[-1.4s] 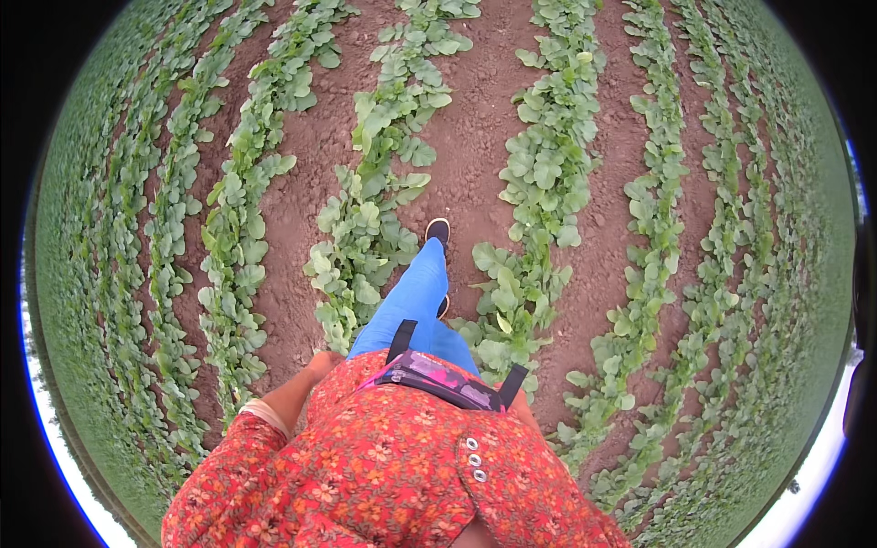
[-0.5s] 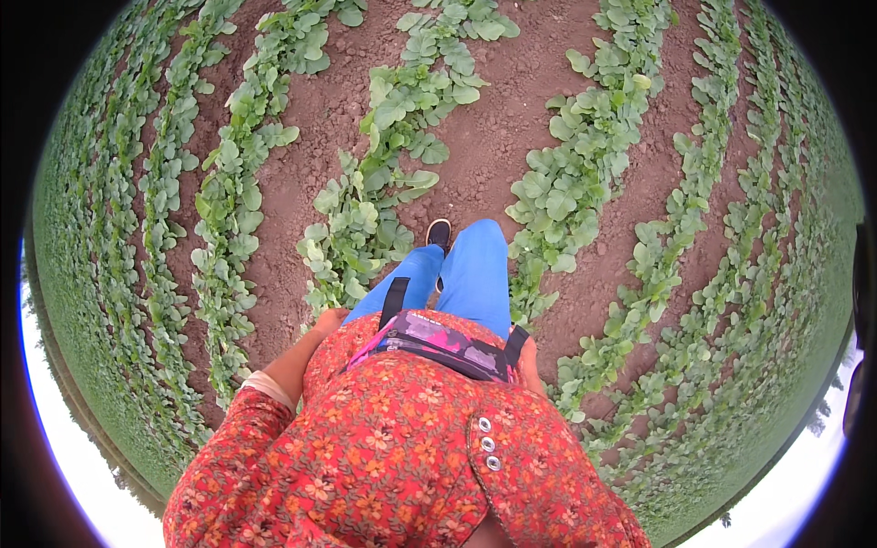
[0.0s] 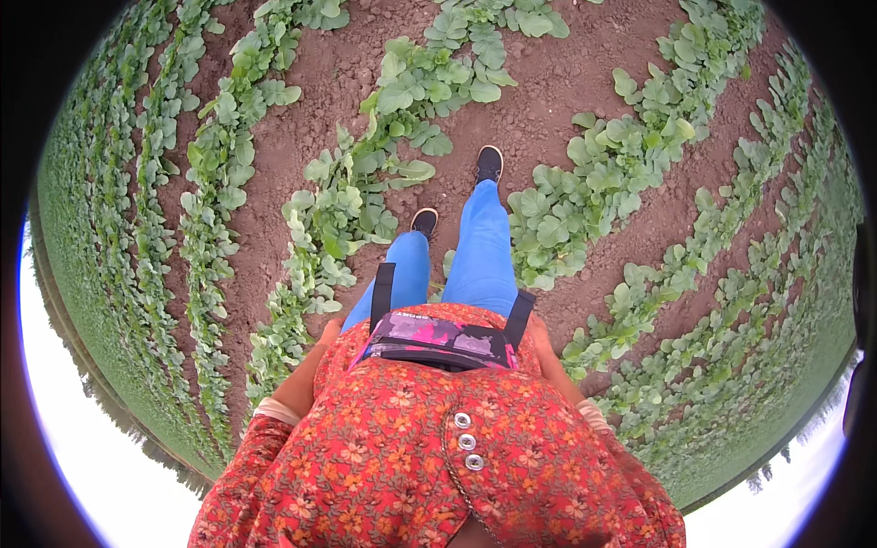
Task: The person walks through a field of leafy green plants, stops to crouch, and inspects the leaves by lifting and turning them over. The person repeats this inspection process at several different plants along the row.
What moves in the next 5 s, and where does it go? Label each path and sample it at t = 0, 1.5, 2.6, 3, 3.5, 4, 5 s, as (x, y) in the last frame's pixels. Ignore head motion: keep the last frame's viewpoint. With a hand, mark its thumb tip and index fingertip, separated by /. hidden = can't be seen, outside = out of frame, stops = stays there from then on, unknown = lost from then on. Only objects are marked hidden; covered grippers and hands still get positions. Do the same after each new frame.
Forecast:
large blue-green lobed leaf: hidden (387, 104) (387, 104) (387, 104) (387, 104) (387, 104) (386, 84)
left hand: (353, 329)/(350, 324) (397, 172)/(390, 160) (344, 137)/(333, 130) (362, 129)/(358, 127) (349, 126)/(346, 127) (363, 153)/(355, 149) (368, 147)/(364, 144)
right hand: (522, 312)/(515, 315) (414, 164)/(414, 161) (363, 93)/(358, 99) (392, 125)/(393, 120) (412, 140)/(408, 134) (383, 131)/(373, 128) (392, 85)/(392, 80)

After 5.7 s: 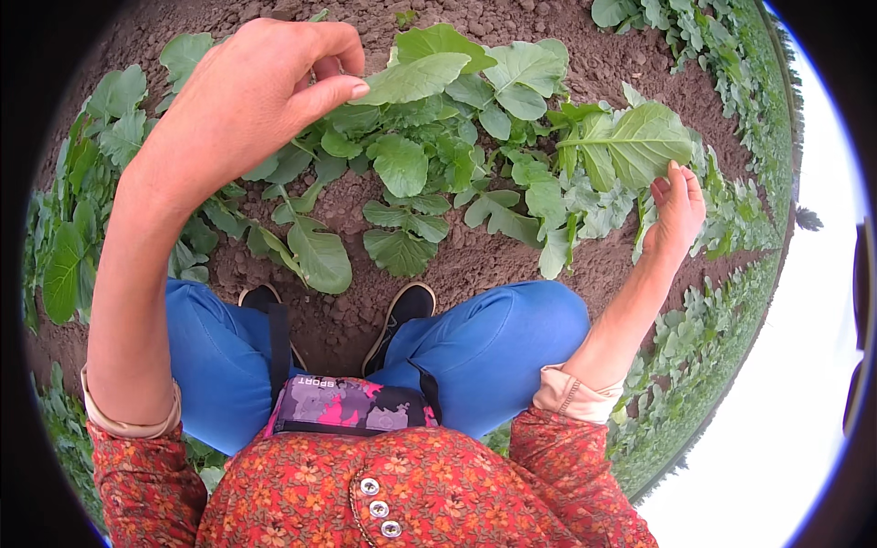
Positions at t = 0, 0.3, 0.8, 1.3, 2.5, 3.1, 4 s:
light green oval leaf: (411, 78) (411, 78) (403, 65) (344, 18) (356, 56) (369, 106) (369, 106)
large blue-green lobed leaf: (637, 144) (639, 149) (630, 133) (499, 103) stops
small rounded green leaf: (400, 166) (400, 166) (400, 166) (400, 166) (411, 203) (393, 173) (322, 242)
left hand: (336, 93)/(332, 71) (373, 120)/(402, 54) (361, 58)/(356, 45) (290, 16)/(285, 14) (341, 44)/(333, 42) outside (241, 73)/(239, 72)
right hand: (670, 161)/(673, 166) (676, 166)/(678, 170) (671, 149)/(673, 144) (508, 100)/(513, 68) (463, 213)/(450, 206) (462, 121)/(450, 105) (405, 280)/(379, 233)

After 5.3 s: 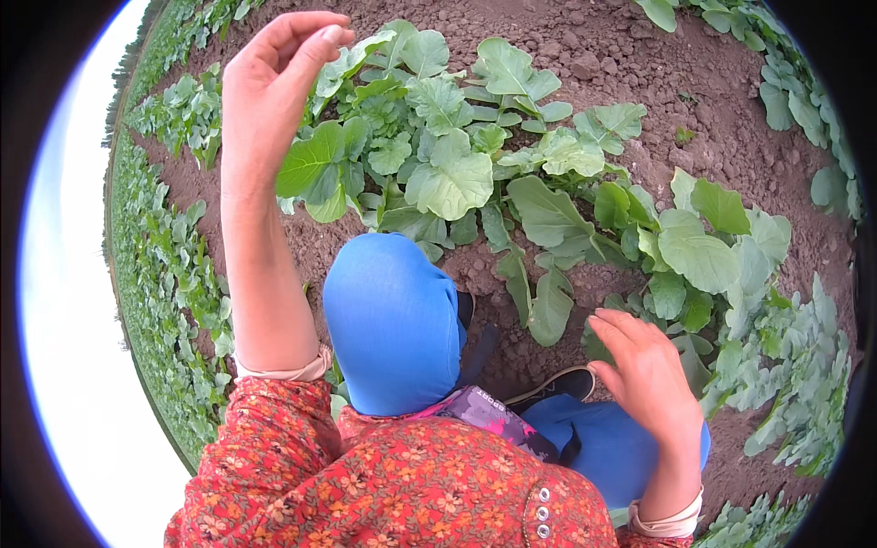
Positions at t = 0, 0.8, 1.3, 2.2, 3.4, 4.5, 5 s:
broad pale wavy leaf: (451, 179) (349, 113) (351, 116) (448, 169) stops
bright green veined leaf: (310, 160) (310, 160) (310, 160) (374, 186) (370, 194) hidden hidden
elongated green lobed leaf: hidden hidden hidden (271, 175) (293, 152) (276, 169) (276, 169)
left hand: (340, 35)/(343, 22) (333, 114)/(333, 108) (319, 114)/(322, 108) (390, 227)/(396, 212) (281, 159)/(285, 158) (379, 105)/(381, 74) (504, 64)/(475, 48)
right hand: (597, 368)/(598, 321) (584, 362)/(583, 319) (591, 352)/(591, 309) (566, 347)/(555, 301) (434, 236)/(424, 217) (505, 327)/(499, 283) (530, 317)/(525, 281)

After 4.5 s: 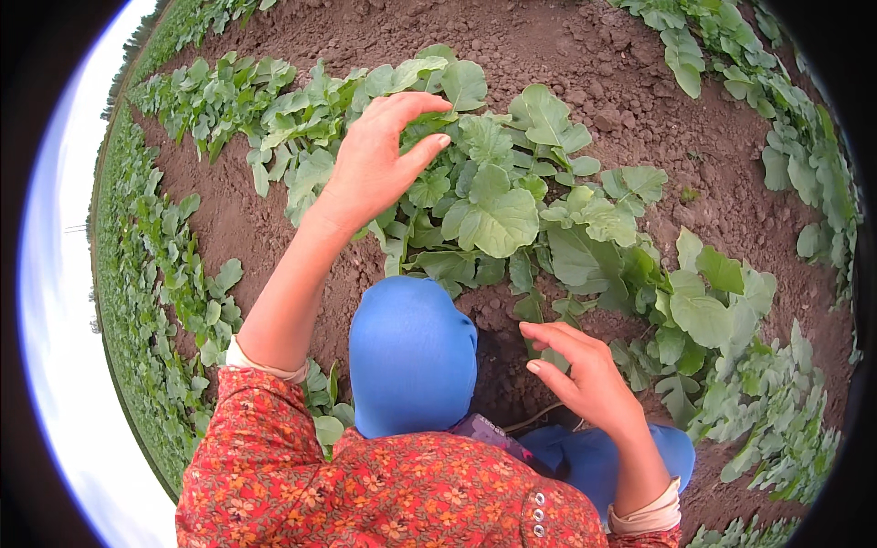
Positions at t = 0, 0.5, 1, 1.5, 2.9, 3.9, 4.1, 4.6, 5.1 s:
large blue-green lobed leaf: (743, 329) (743, 329) (743, 329) (743, 329) (773, 406) (736, 337) stops
gray-green lobed leaf: (544, 116) (538, 122) (602, 217) (571, 129) stops
broad green lobed leaf: hidden hidden hidden hidden hidden (771, 363) (771, 363) (771, 363) (791, 365)
narrow lobed green leaf: hidden hidden hidden hidden hidden (760, 400) (761, 398) (766, 429) (769, 460)
left hand: (437, 138)/(443, 106) (536, 108)/(508, 86) (573, 230)/(596, 229) (628, 275)/(665, 262) (666, 386)/(690, 386) (636, 408)/(651, 409) (636, 407)/(651, 407) (633, 406)/(649, 407) (630, 402)/(647, 405)
right hand: (532, 368)/(528, 327) (548, 357)/(546, 324) (543, 364)/(542, 332) (525, 369)/(533, 351) (769, 434)/(775, 413) (751, 399)/(751, 398) (757, 393)/(756, 394) (758, 378)/(759, 370) (744, 384)/(768, 379)

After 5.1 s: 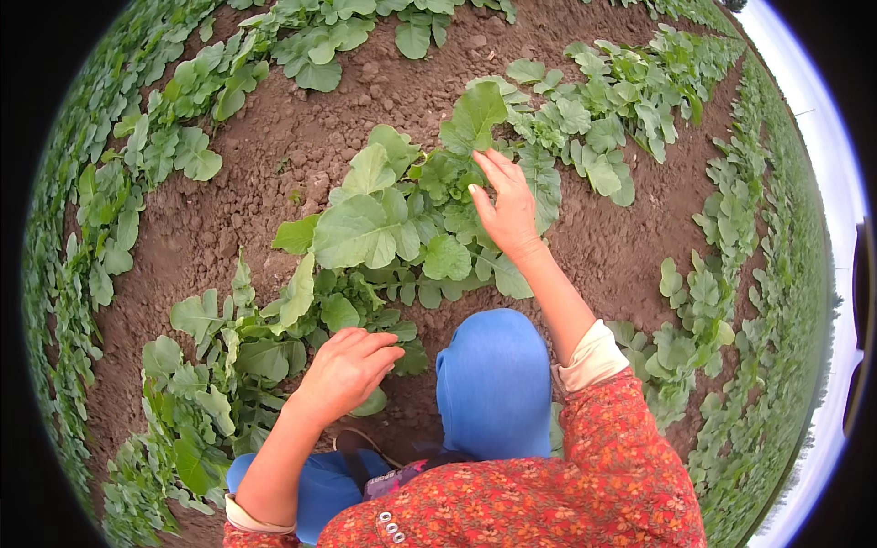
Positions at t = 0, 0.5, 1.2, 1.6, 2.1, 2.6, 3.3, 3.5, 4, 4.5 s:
broad green lobed leaf: (476, 116) (431, 175) (429, 189) (495, 128) stops
narrow lobed green leaf: (541, 185) (541, 185) (541, 185) (541, 185) (550, 165) (541, 189) (579, 151) (576, 143) (547, 185) (547, 185)
left hand: (387, 368)/(395, 353) (390, 368)/(400, 353) (396, 368)/(408, 352) (398, 370)/(410, 355) (406, 377)/(417, 363) (411, 383)/(418, 369) (420, 387)/(427, 375) (418, 388)/(425, 374) (412, 389)/(419, 376) (420, 386)/(428, 372)
right hand: (474, 191)/(479, 155) (458, 240)/(450, 211) (460, 248)/(450, 220) (518, 216)/(515, 191) (566, 174)/(570, 162) (538, 183)/(557, 150) (607, 148)/(612, 148) (602, 136)/(606, 140) (609, 179)/(606, 185) (616, 159)/(624, 151)

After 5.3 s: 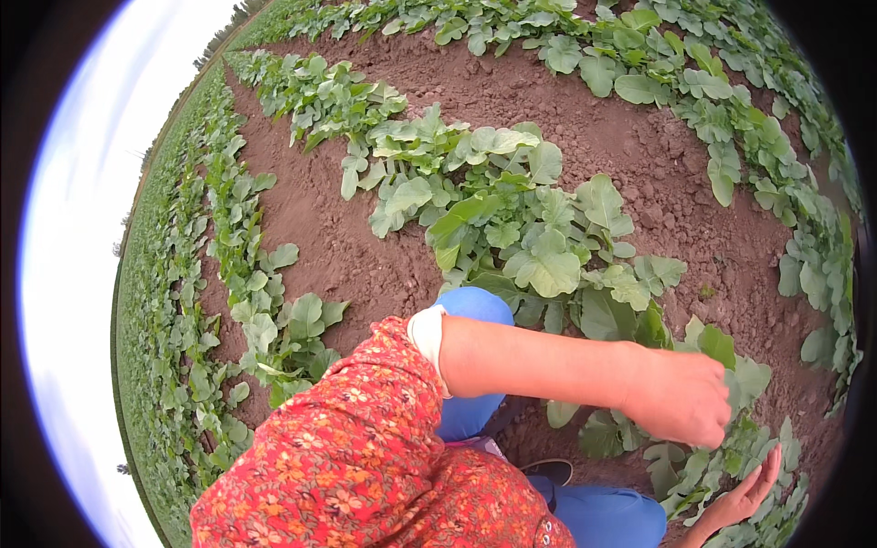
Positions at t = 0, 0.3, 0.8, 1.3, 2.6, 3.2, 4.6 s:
bright green veined leaf: (460, 222) (460, 222) (460, 222) (460, 222) (460, 222) (460, 222) (492, 237)
pale green curled leaf: (500, 140) (474, 123) (448, 108) (509, 131) stops
left hand: (685, 437)/(691, 430) (528, 134)/(518, 98) (436, 119)/(433, 119) (398, 120)/(395, 118) (463, 123)/(457, 109) (407, 158)/(410, 149) (495, 199)/(486, 166)
right hand: (762, 471)/(777, 450) (651, 431)/(655, 412) (618, 405)/(616, 385) (622, 397)/(618, 383) (620, 386)/(615, 372) (619, 385)/(614, 371) (612, 391)/(610, 378)

